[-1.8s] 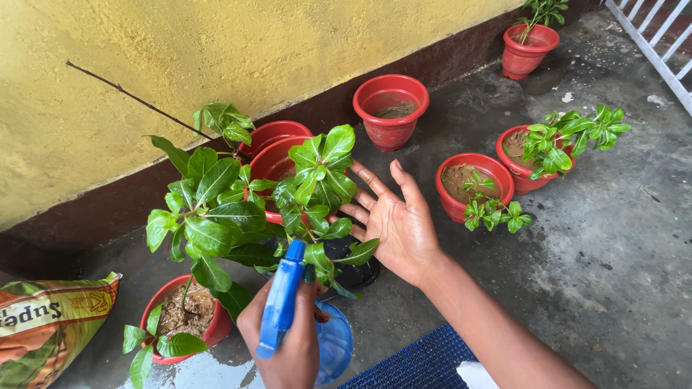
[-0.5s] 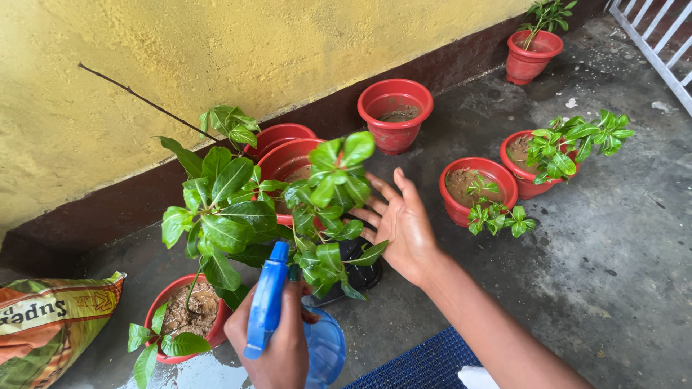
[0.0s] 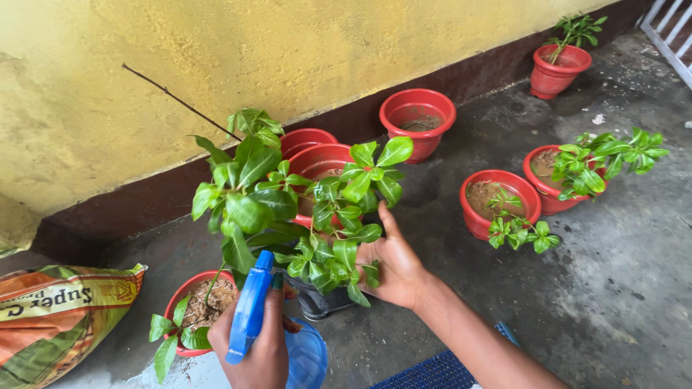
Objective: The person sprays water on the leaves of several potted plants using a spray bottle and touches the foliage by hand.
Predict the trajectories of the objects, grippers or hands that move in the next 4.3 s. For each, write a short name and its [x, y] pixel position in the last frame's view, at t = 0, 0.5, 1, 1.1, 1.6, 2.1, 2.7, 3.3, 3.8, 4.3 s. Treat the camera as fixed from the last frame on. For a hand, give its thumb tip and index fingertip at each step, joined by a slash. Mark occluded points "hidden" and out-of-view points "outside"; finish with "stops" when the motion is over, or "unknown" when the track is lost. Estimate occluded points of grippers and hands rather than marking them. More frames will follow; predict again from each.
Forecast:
blue spray bottle: [281, 336] [288, 338] [297, 337] [299, 338] [300, 338] [300, 335] [294, 336] [288, 334] [290, 335] [282, 330]
left hand: [276, 287]/[282, 281] [287, 288]/[296, 290] [298, 293]/[302, 297] [302, 293]/[305, 296] [308, 293]/[309, 293] [304, 290]/[301, 280] [295, 287]/[301, 289] [287, 287]/[295, 293] [289, 290]/[288, 281] [273, 290]/[273, 281]
right hand: [382, 201]/[320, 232] [397, 188]/[336, 195] [406, 187]/[335, 195] [404, 188]/[333, 197] [407, 188]/[336, 192] [404, 190]/[332, 197] stops

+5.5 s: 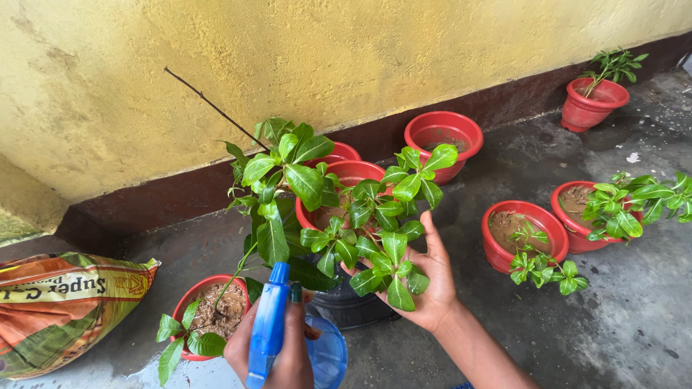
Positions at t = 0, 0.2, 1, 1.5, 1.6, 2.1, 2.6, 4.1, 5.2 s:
blue spray bottle: [299, 339] [300, 344] [300, 339] [301, 340] [301, 340] [290, 340] [293, 342] [326, 325] [357, 336]
left hand: [297, 300]/[292, 287] [300, 306]/[300, 299] [298, 298]/[295, 288] [299, 298]/[298, 289] [297, 296]/[294, 285] [277, 296]/[279, 289] [286, 298]/[289, 295] [327, 283]/[325, 276] [340, 257]/[338, 236]
right hand: [432, 212]/[364, 217] [433, 212]/[366, 215] [433, 213]/[368, 220] [433, 213]/[369, 219] [432, 214]/[367, 220] [432, 215]/[369, 221] [432, 216]/[369, 222] [422, 209]/[362, 229] [356, 338]/[352, 245]

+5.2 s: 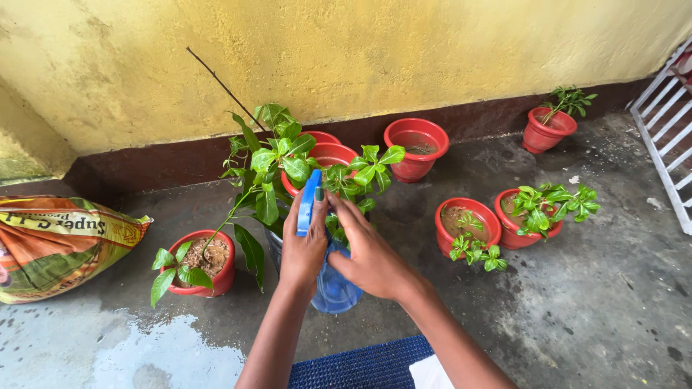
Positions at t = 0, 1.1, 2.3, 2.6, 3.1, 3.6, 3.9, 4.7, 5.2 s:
blue spray bottle: [327, 257] [370, 259] [392, 251] [397, 254] [377, 276] [346, 281] [348, 277] [391, 184] [413, 174]
left hand: [322, 199]/[322, 188] [230, 171]/[238, 167] [235, 167]/[261, 161] [236, 170]/[255, 165] [234, 240]/[251, 224] [215, 232]/[266, 200] [203, 237]/[261, 202] stops
right hand: [325, 251]/[331, 191] [355, 196]/[342, 190] [373, 176]/[358, 192] [372, 181]/[362, 201] [358, 214]/[349, 223] [336, 225]/[328, 234] [350, 221]/[338, 224] [359, 111]/[353, 134] [368, 116]/[364, 134]

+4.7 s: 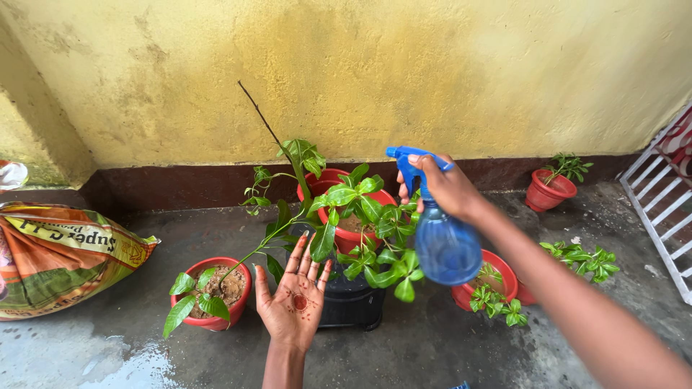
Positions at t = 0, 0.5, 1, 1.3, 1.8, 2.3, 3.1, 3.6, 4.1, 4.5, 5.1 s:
blue spray bottle: [440, 223] [457, 215] [448, 202] [462, 211] [463, 211] [453, 215] [453, 223] [456, 225] [469, 249] [476, 259] [489, 255]
left hand: [254, 263]/[305, 234] [253, 263]/[304, 234] [251, 263]/[301, 234] [252, 263]/[302, 234] [252, 263]/[303, 234] [257, 262]/[305, 234] [256, 261]/[303, 234] [264, 263]/[302, 241] [344, 270]/[375, 264] [306, 247]/[348, 226] [301, 250]/[340, 230]
right hand: [415, 153]/[405, 174] [419, 158]/[411, 175] [416, 139]/[410, 168] [410, 154]/[413, 181] [415, 153]/[412, 181] [410, 156]/[406, 186] [420, 159]/[410, 187] [431, 157]/[419, 184] [451, 180]/[434, 205] [441, 192]/[435, 220] [462, 188]/[454, 215]

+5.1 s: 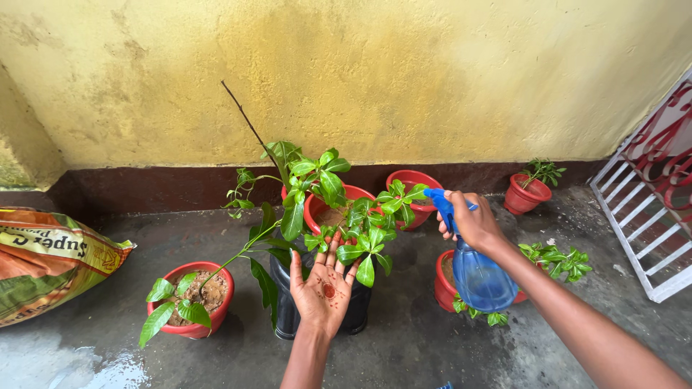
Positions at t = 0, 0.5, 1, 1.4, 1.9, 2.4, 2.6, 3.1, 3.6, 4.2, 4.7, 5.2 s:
blue spray bottle: [476, 256] [481, 264] [464, 289] [458, 295] [456, 301] [419, 303] [405, 294] [390, 313] [378, 323] [378, 336] [373, 341] [365, 347]
left hand: [292, 252]/[330, 232] [293, 261]/[328, 246] [311, 257]/[335, 246] [315, 260]/[340, 245] [427, 301]/[404, 258] [421, 284]/[403, 254] [421, 271]/[408, 255] [408, 285]/[400, 284] [393, 302]/[381, 289] [388, 307]/[387, 309] [386, 301]/[379, 298] [379, 313]/[379, 315]
right hand: [450, 191]/[442, 217] [461, 195]/[449, 221] [458, 220]/[440, 244] [454, 234]/[438, 251] [454, 240]/[437, 255] [415, 291]/[427, 247] [457, 228]/[443, 209] [461, 223]/[416, 217] [462, 221]/[416, 211] [463, 221]/[416, 210] [460, 222]/[413, 210] [447, 229]/[408, 217]

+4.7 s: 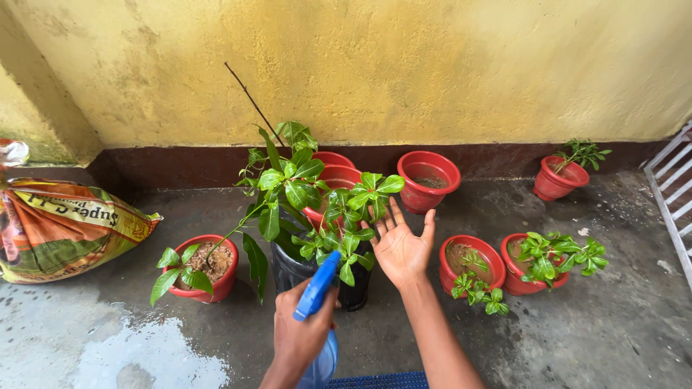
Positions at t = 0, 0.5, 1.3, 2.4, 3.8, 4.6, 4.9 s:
blue spray bottle: [319, 325] [313, 330] [314, 322] [314, 300] [305, 301] [317, 288] [316, 289]
left hand: [335, 288]/[333, 284] [329, 299]/[333, 301] [331, 290]/[333, 288] [326, 254]/[326, 249] [331, 251]/[327, 269] [333, 250]/[335, 260] [330, 251]/[332, 264]
right hand: [434, 210]/[389, 196] [422, 217]/[388, 202] [415, 189]/[383, 176] [409, 200]/[377, 189] stops

